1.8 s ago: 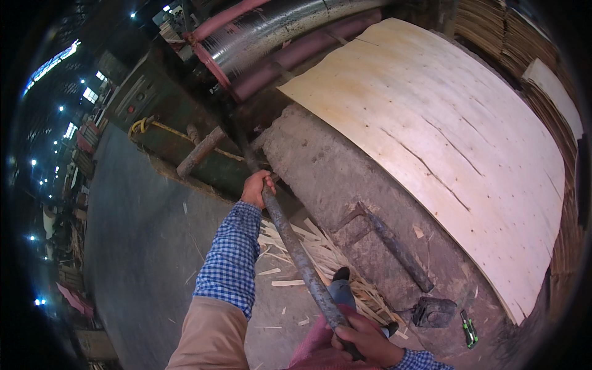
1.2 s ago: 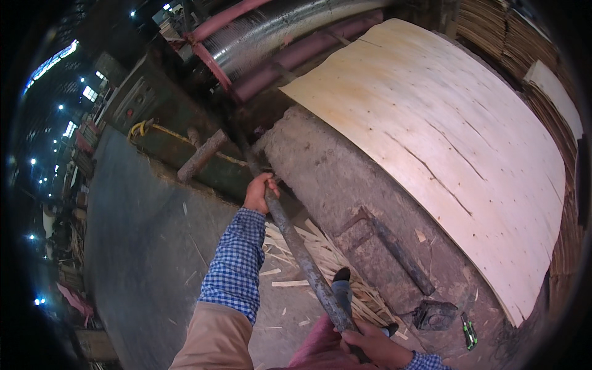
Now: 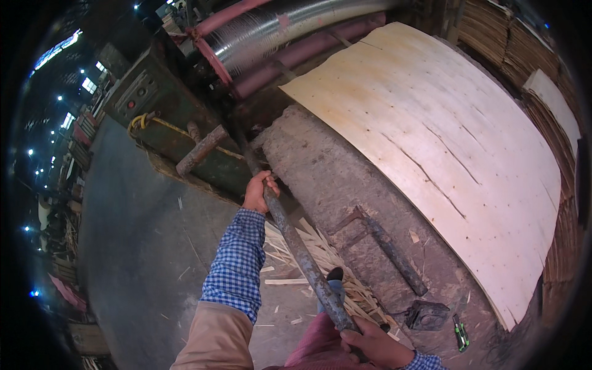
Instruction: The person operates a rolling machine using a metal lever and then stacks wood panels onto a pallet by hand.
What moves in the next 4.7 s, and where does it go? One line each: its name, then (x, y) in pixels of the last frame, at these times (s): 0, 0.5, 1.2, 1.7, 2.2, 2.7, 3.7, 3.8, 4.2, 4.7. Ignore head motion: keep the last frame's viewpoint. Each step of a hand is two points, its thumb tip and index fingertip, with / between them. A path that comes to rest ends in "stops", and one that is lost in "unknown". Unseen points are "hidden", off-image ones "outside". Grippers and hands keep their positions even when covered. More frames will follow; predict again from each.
long metal scraper pole: (278, 215) (276, 212) (283, 218) (293, 227) (293, 225) (286, 239) (275, 245) (273, 244) (267, 246) (263, 246)
left hand: (269, 171)/(265, 176) (267, 170)/(264, 175) (274, 173)/(270, 178) (294, 201)/(293, 210) (290, 192)/(290, 198) (272, 186)/(276, 190) (266, 178)/(263, 185) (266, 178)/(262, 185) (262, 177)/(258, 183) (261, 177)/(257, 182)
right hand: (343, 335)/(341, 331) (337, 333)/(336, 330) (352, 344)/(352, 341) outside/(378, 369) (379, 364)/(372, 365) outside outside outside outside outside

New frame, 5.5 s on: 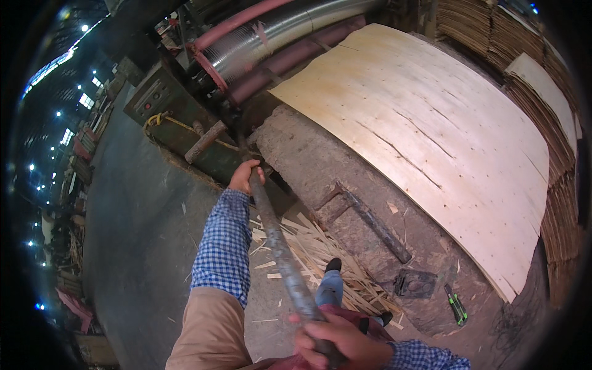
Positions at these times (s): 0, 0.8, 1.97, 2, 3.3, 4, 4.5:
long metal scraper pole: (265, 207) (274, 211) (274, 202) (273, 201) (265, 194) (276, 209) (310, 223)
left hand: (257, 161)/(255, 166) (263, 170)/(263, 175) (261, 163)/(260, 168) (261, 162)/(260, 167) (256, 156)/(255, 160) (264, 170)/(264, 176) (353, 253)/(356, 261)
right hand: (310, 325)/(298, 326) (346, 317)/(338, 331) (338, 292)/(327, 301) (338, 292)/(328, 300) (325, 281)/(319, 293) (352, 313)/(342, 323) outside/(418, 368)

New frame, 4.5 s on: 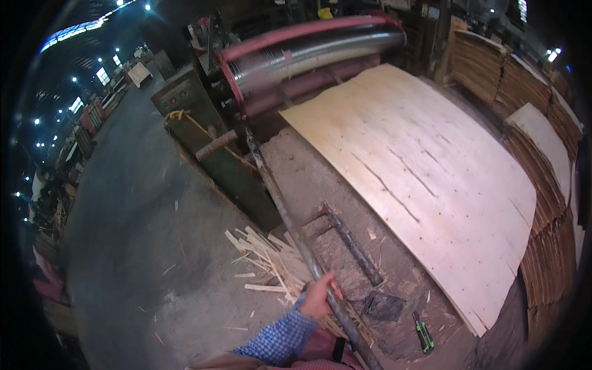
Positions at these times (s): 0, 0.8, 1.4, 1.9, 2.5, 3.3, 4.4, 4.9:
long metal scraper pole: (296, 236) (347, 173) (346, 137) (352, 153) (325, 228) (311, 205) (327, 255) (320, 271)
left hand: (330, 269)/(332, 277) (362, 180)/(360, 185) (344, 116)/(353, 121) (349, 131)/(359, 139) (340, 244)/(349, 255) (345, 273)/(354, 277) (365, 333)/(366, 330) (364, 338)/(366, 335)
right hand: outside outside (365, 326)/(372, 321) (357, 339)/(374, 330) outside (357, 314)/(364, 315) outside outside

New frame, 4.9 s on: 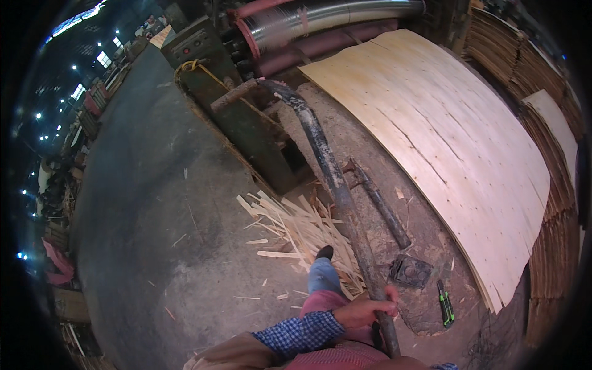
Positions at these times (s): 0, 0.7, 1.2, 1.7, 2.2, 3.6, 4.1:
long metal scraper pole: (355, 227) (356, 220) (362, 197) (372, 188) (315, 287) (527, 218) (554, 184)
left hand: (394, 306)/(395, 303) (395, 289)/(393, 286) (397, 274)/(397, 273) (404, 277)/(405, 275) (366, 334)/(372, 324) (535, 277)/(530, 270) (506, 167)/(503, 161)
right hand: outside outside (406, 326)/(409, 319) (400, 326)/(403, 320) outside (522, 317)/(522, 312) (557, 244)/(557, 248)

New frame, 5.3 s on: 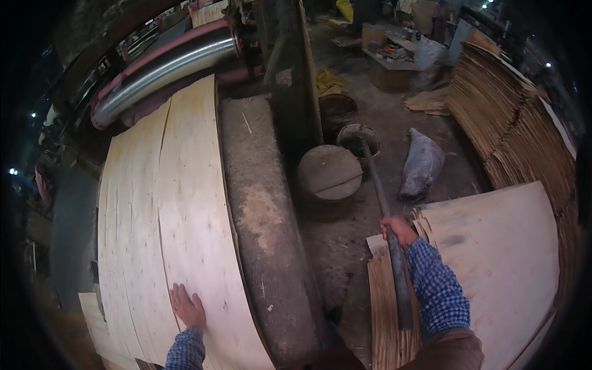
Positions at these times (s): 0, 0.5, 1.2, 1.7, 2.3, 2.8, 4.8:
long metal scraper pole: (385, 211) (374, 151) (340, 167) (340, 167) (340, 167) (340, 167) hidden
left hand: (195, 298)/(181, 286) (197, 304)/(183, 292) (144, 342)/(152, 343) (156, 357)/(168, 353) (146, 364)/(152, 363) (123, 358)/(130, 361) unknown
right hand: (383, 222)/(384, 227) (386, 153)/(381, 152) (245, 302)/(247, 282) (120, 286)/(109, 254) (157, 267)/(153, 249) (195, 289)/(196, 272) outside

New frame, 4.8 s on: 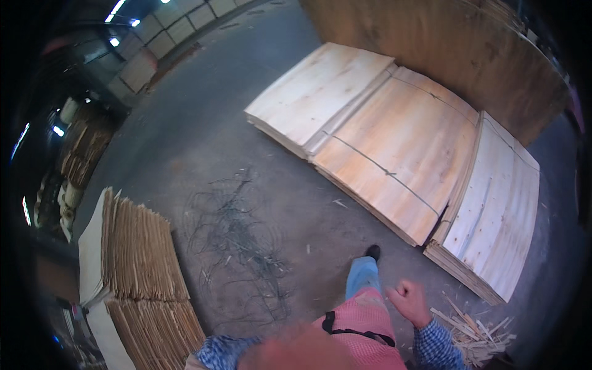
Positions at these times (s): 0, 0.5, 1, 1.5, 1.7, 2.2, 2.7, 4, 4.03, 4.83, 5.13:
pale veneer sheet with dark knots: (319, 91) (319, 91) (311, 90) (316, 89) (313, 86) (307, 101) (295, 97) (354, 123) (354, 126) (437, 346) outside
left hand: (323, 333)/(307, 332) (260, 219)/(259, 223) (281, 140)/(287, 146) (263, 133)/(274, 142) (242, 128)/(256, 134) (258, 151)/(260, 166) (257, 128)/(260, 133) (268, 199)/(266, 194) (269, 202)/(268, 196) (309, 328)/(314, 318) (327, 340)/(335, 331)
right hand: (388, 301)/(400, 308) (300, 116)/(309, 121) (319, 136)/(320, 142) (309, 119)/(309, 123) (305, 123)/(303, 125) (325, 165)/(325, 170) (319, 143)/(320, 147) (397, 189)/(400, 190) (398, 192)/(401, 193) outside unknown

